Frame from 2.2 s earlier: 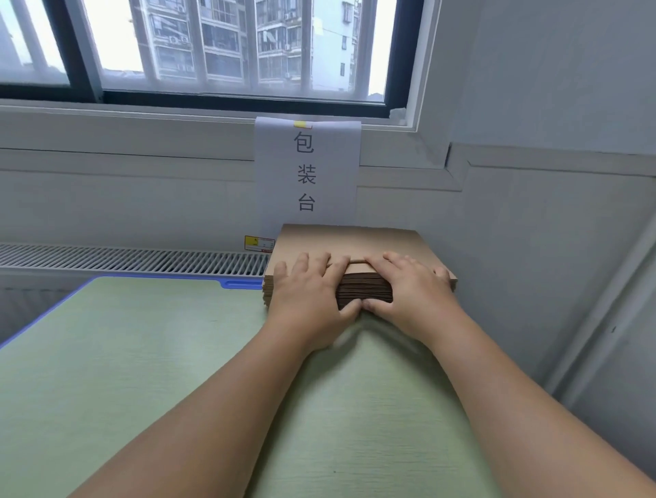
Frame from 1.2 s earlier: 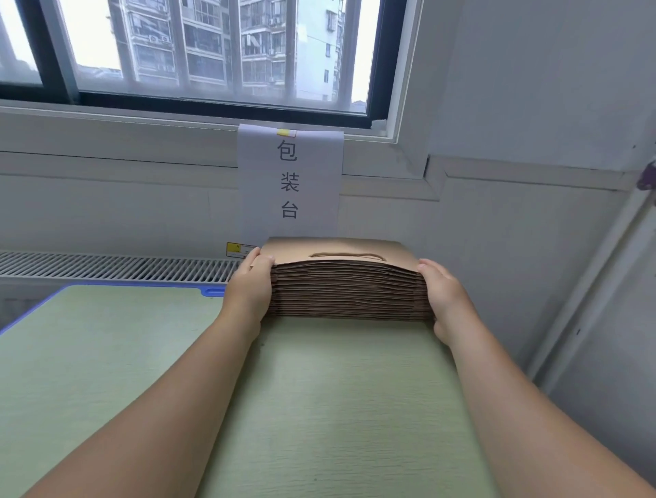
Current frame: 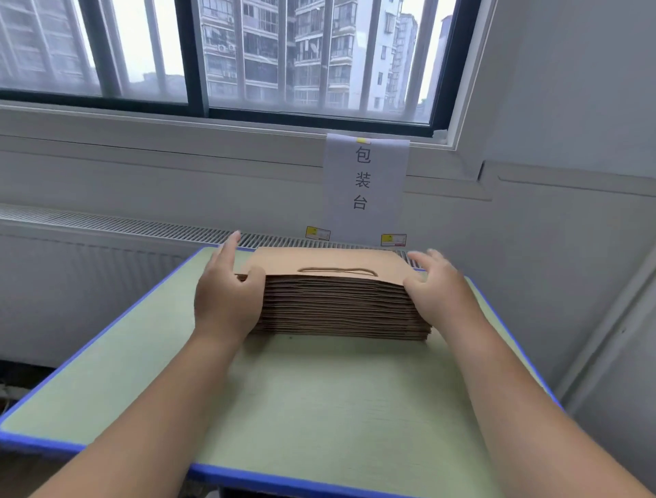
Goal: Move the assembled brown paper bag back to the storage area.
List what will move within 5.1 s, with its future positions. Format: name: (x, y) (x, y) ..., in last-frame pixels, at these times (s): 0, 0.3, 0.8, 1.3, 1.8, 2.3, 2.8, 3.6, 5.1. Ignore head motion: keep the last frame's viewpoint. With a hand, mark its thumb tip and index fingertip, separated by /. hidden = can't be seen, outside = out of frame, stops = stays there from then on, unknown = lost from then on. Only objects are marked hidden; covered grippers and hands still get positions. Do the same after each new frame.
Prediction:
stack of brown paper bags: (336, 289) (334, 287) (334, 283) (334, 283) (336, 281) (336, 280) (335, 284) (336, 283) (345, 266)
left hand: (252, 267)/(240, 233) (331, 251)/(323, 241) (324, 285)/(321, 266) (334, 309)/(327, 273) (323, 332)/(333, 274) (326, 321)/(331, 272) (275, 266)/(273, 266) (281, 286)/(264, 289) (283, 265)/(274, 250)
right hand: (411, 279)/(405, 253) (330, 256)/(331, 239) (334, 288)/(332, 272) (331, 302)/(336, 274) (342, 333)/(334, 271) (343, 324)/(334, 273) (403, 276)/(402, 287) (397, 292)/(407, 298) (407, 281)/(406, 256)

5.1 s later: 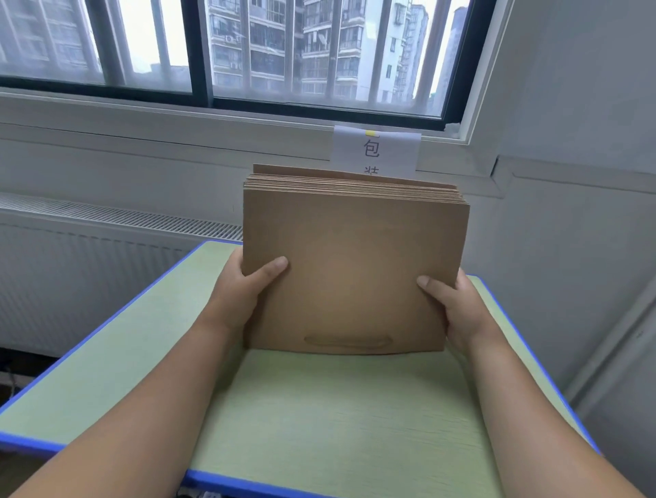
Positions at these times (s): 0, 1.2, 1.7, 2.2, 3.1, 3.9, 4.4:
stack of brown paper bags: (352, 265) (352, 268) (351, 266) (352, 239) (350, 241) (356, 241) (354, 268)
left hand: (287, 263)/(278, 247) (294, 280)/(273, 260) (294, 281)/(273, 256) (301, 260)/(290, 251) (350, 182)/(341, 150) (283, 237)/(277, 221) (287, 275)/(282, 243)
right hand: (416, 282)/(416, 255) (412, 286)/(417, 265) (407, 281)/(415, 264) (417, 234)/(428, 223) (345, 175)/(357, 126) (447, 223)/(441, 206) (442, 251)/(436, 227)

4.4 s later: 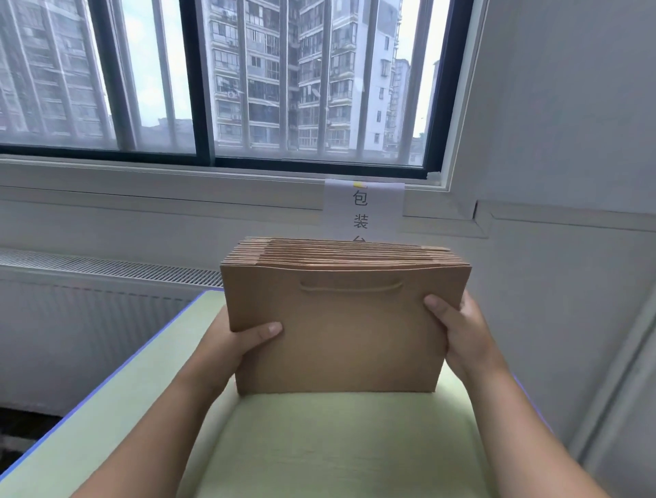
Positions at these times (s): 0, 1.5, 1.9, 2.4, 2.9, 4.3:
stack of brown paper bags: (343, 318) (346, 319) (344, 322) (340, 326) (341, 324) (317, 246)
left hand: (281, 329)/(276, 295) (273, 302)/(267, 296) (271, 310)/(264, 296) (270, 294)/(266, 300) (267, 296)/(265, 304) (257, 225)/(264, 234)
right hand: (421, 301)/(419, 274) (436, 284)/(421, 278) (433, 293)/(424, 277) (426, 286)/(411, 282) (424, 291)/(409, 292) (382, 220)/(373, 231)

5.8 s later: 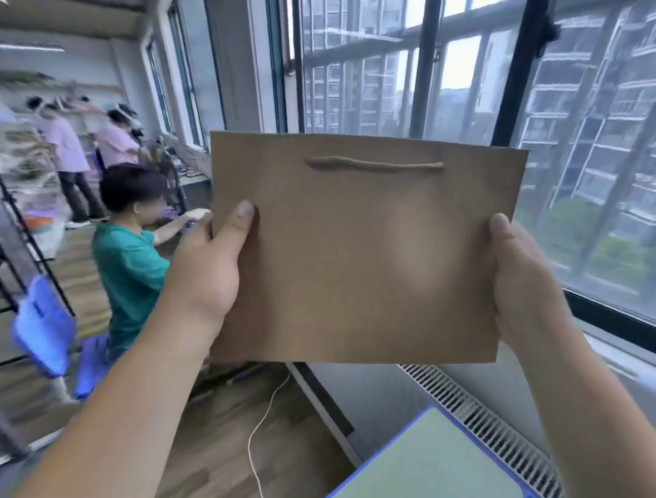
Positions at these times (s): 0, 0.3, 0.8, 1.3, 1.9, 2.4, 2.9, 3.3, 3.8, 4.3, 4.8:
stack of brown paper bags: (361, 249) (197, 230) outside outside (9, 168) outside outside outside outside outside outside
left hand: (246, 195)/(253, 209) (38, 191)/(58, 201) outside outside outside outside outside outside outside outside outside
right hand: (492, 216)/(462, 225) (330, 186)/(309, 204) (142, 160)/(133, 168) (109, 158)/(96, 167) (80, 134)/(73, 146) (59, 137)/(49, 143) outside outside outside outside outside

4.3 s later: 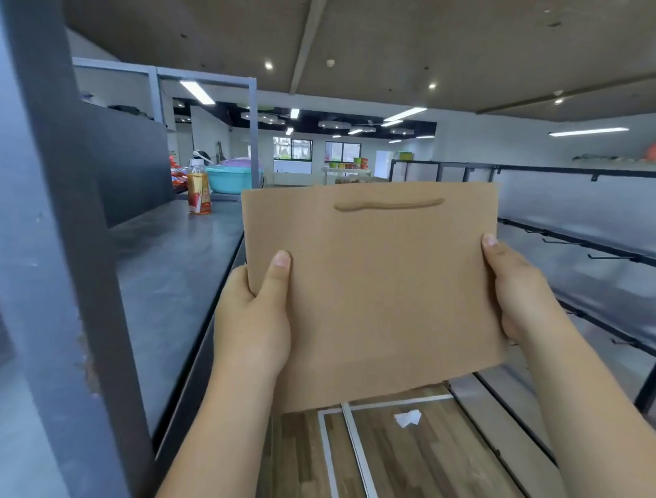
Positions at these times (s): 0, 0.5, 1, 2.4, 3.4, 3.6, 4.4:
stack of brown paper bags: (379, 291) (331, 258) (273, 228) (160, 206) (121, 210) (132, 211) (132, 228)
left hand: (274, 248)/(283, 268) (246, 222)/(253, 239) (189, 184)/(197, 206) (98, 163)/(111, 189) (61, 165)/(75, 215) (89, 177)/(85, 218) (97, 217)/(82, 245)
right hand: (486, 237)/(463, 246) (402, 211)/(389, 213) (332, 177)/(317, 180) (191, 159)/(175, 164) (149, 168)/(130, 179) (151, 168)/(134, 182) (149, 193)/(136, 208)

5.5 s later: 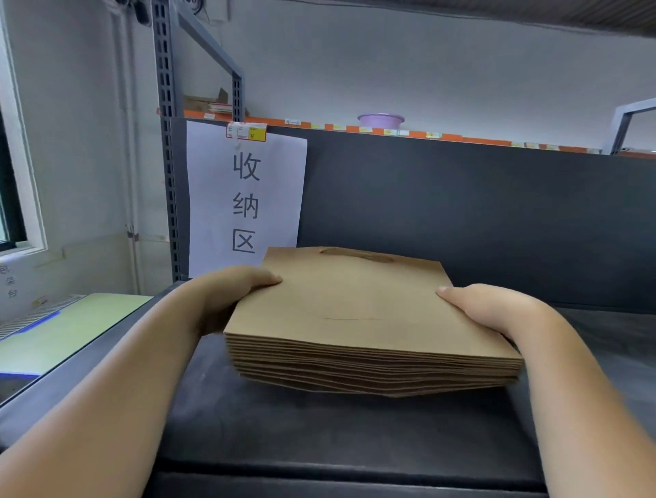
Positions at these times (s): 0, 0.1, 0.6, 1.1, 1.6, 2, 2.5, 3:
stack of brown paper bags: (364, 316) (364, 320) (355, 335) (351, 321) (349, 319) (349, 319) (352, 315) (354, 306)
left hand: (280, 284)/(276, 305) (275, 280)/(275, 302) (272, 302)/(267, 325) (279, 289)/(258, 321) (386, 390)/(366, 306) (386, 390)/(364, 305) (345, 390)/(339, 301) (341, 368)/(336, 314)
right hand: (437, 285)/(441, 317) (440, 288)/(444, 323) (433, 301)/(437, 332) (430, 291)/(445, 307) (359, 316)/(352, 293) (358, 318)/(355, 298) (379, 385)/(374, 307) (377, 366)/(380, 308)

